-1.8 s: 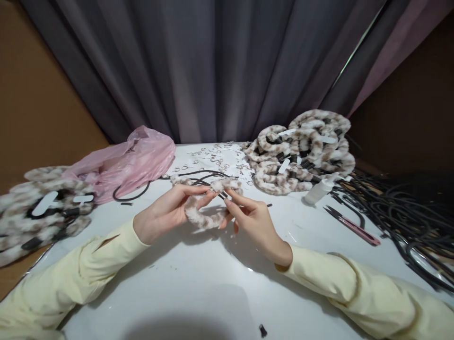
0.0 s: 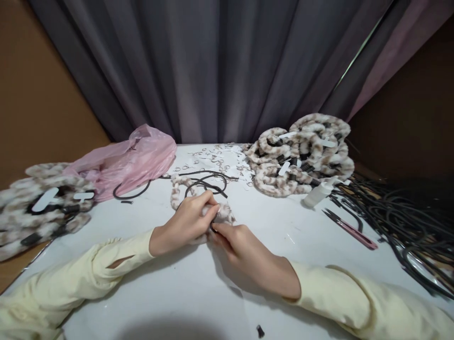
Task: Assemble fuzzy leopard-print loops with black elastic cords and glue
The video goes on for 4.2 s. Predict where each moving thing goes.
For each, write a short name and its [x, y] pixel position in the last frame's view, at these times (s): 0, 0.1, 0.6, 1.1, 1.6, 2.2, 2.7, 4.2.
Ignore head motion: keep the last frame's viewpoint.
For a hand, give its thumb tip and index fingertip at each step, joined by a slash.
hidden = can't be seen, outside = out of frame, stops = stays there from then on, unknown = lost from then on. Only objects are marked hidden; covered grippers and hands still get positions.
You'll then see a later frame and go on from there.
fuzzy leopard-print loop: [219, 217] [216, 221] [225, 236] [232, 241] [235, 242] [226, 233] [229, 230] [218, 208]
black elastic cord: [214, 227] [216, 221] [240, 234] [235, 207] [229, 218] [230, 210] [235, 210] [219, 210]
left hand: [216, 207]/[214, 214] [217, 206]/[215, 214] [224, 229]/[228, 231] [230, 239]/[229, 248] [226, 247]/[233, 251] [223, 230]/[227, 239] [228, 234]/[234, 233] [216, 207]/[218, 207]
right hand: [219, 233]/[215, 242] [224, 228]/[215, 233] [247, 214]/[232, 224] [243, 194]/[231, 189] [236, 243]/[233, 239] [239, 234]/[232, 230] [240, 235]/[231, 229] [230, 217]/[225, 225]

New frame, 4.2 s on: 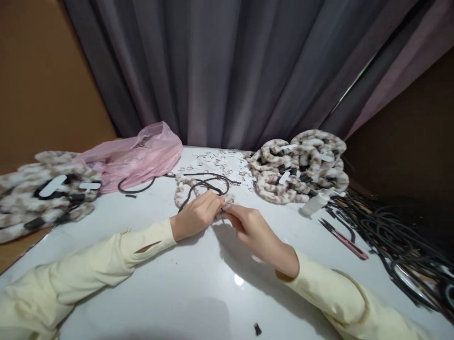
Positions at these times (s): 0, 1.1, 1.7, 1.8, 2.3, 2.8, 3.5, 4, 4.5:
fuzzy leopard-print loop: [223, 208] [234, 229] [228, 253] [229, 253] [230, 228] [223, 217] [220, 216] [215, 215] [220, 223]
black elastic cord: [224, 210] [231, 216] [235, 239] [235, 238] [230, 210] [228, 206] [225, 208] [220, 204] [222, 213]
left hand: [222, 207]/[223, 207] [230, 232]/[239, 232] [235, 275]/[219, 273] [235, 273]/[218, 267] [230, 231]/[237, 218] [226, 209]/[229, 208] [232, 194]/[221, 207] [225, 186]/[215, 202] [226, 201]/[222, 210]
right hand: [234, 217]/[229, 224] [233, 209]/[223, 214] [238, 277]/[242, 272] [239, 266]/[243, 274] [228, 220]/[234, 234] [234, 213]/[231, 225] [233, 206]/[229, 210] [219, 215]/[217, 215] [228, 221]/[235, 234]

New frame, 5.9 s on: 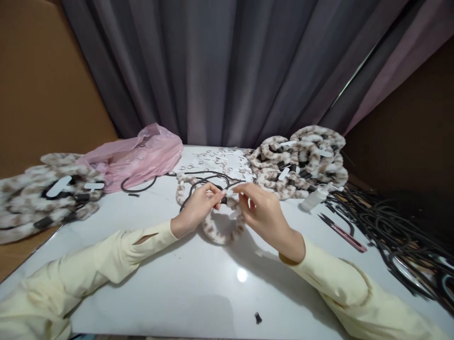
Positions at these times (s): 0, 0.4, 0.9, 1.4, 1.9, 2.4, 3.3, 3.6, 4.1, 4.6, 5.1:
fuzzy leopard-print loop: [223, 222] [218, 210] [222, 207] [220, 210] [220, 224] [227, 236] [215, 212] [217, 211] [217, 213] [222, 212] [227, 208]
black elastic cord: [224, 199] [220, 192] [225, 199] [225, 204] [226, 206] [230, 217] [216, 191] [221, 195] [223, 199] [223, 206] [225, 206]
left hand: [228, 192]/[220, 197] [221, 189]/[218, 192] [226, 189]/[221, 193] [225, 194]/[223, 200] [227, 197]/[224, 204] [232, 208]/[228, 215] [222, 187]/[211, 196] [225, 191]/[218, 197] [226, 189]/[219, 198] [225, 199]/[224, 206] [226, 198]/[222, 207]
right hand: [241, 200]/[229, 194] [221, 206]/[216, 206] [219, 205]/[223, 220] [224, 209]/[228, 226] [240, 210]/[229, 208] [236, 207]/[228, 216] [227, 210]/[220, 195] [218, 205]/[215, 207] [217, 206]/[220, 219] [217, 215]/[224, 231] [244, 208]/[231, 209]

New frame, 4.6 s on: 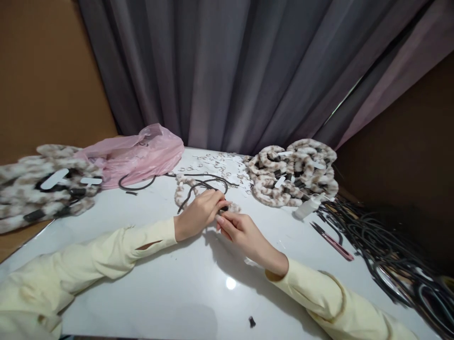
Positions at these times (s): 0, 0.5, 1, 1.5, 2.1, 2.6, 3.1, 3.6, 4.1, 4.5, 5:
fuzzy leopard-print loop: [221, 214] [226, 211] [227, 212] [214, 213] [214, 211] [219, 214] [229, 208] [222, 220] [222, 232] [224, 235] [238, 251]
black elastic cord: [223, 209] [224, 209] [227, 213] [222, 194] [222, 192] [227, 201] [233, 201] [231, 202] [233, 208] [235, 213] [241, 246]
left hand: [226, 202]/[223, 209] [226, 201]/[221, 210] [229, 206]/[223, 213] [224, 190]/[217, 195] [223, 192]/[216, 194] [231, 194]/[220, 203] [227, 200]/[227, 205] [221, 203]/[225, 209] [229, 203]/[230, 210] [232, 213]/[232, 213] [237, 251]/[225, 259]
right hand: [217, 217]/[222, 233] [242, 212]/[229, 212] [236, 206]/[229, 211] [232, 219]/[220, 207] [221, 214]/[217, 202] [227, 209]/[225, 223] [224, 209]/[239, 230] [228, 212]/[228, 223] [241, 206]/[233, 212] [232, 203]/[235, 215] [235, 236]/[242, 240]

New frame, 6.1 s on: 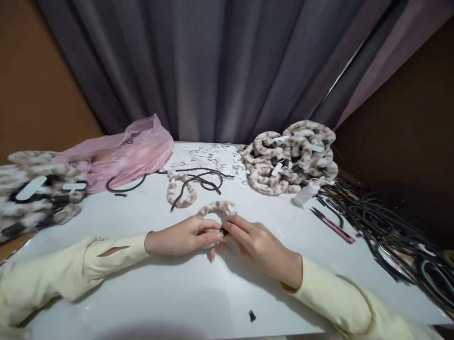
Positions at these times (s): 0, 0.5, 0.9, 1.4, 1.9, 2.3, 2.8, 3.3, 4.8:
fuzzy leopard-print loop: [216, 218] [212, 222] [212, 221] [204, 218] [205, 215] [204, 215] [206, 219] stops
black elastic cord: [224, 231] [220, 237] [222, 233] [220, 226] [220, 225] [222, 229] [221, 230] [219, 235] [224, 243]
left hand: [223, 234]/[224, 245] [218, 242]/[216, 252] [212, 241]/[219, 244] [213, 232]/[219, 219] [212, 232]/[217, 224] [211, 232]/[212, 233] [201, 233]/[204, 242] [191, 237]/[195, 244] [195, 235]/[200, 240]
right hand: [232, 235]/[221, 236] [228, 241]/[220, 244] [227, 234]/[220, 221] [218, 240]/[220, 217] [228, 230]/[225, 229] [229, 234]/[216, 227] [228, 232]/[218, 232] [222, 236]/[223, 243] [226, 240]/[220, 241]

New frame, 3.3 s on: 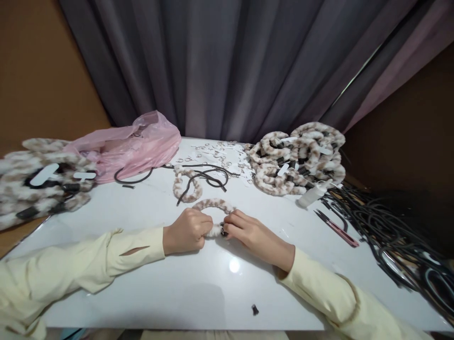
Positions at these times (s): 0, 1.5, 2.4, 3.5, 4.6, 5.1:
fuzzy leopard-print loop: [213, 215] [210, 216] [213, 217] [213, 218] [211, 211] [219, 225]
black elastic cord: [224, 231] [230, 239] [232, 247] [238, 261] [277, 244] [253, 238]
left hand: [197, 232]/[201, 239] [200, 230]/[205, 235] [201, 231]/[207, 234] [205, 230]/[209, 235] [210, 224]/[210, 218] [229, 224]/[221, 224]
right hand: [227, 232]/[228, 239] [231, 237]/[226, 237] [242, 240]/[229, 238] [242, 236]/[233, 237] [260, 239]/[248, 230] [239, 224]/[237, 229]

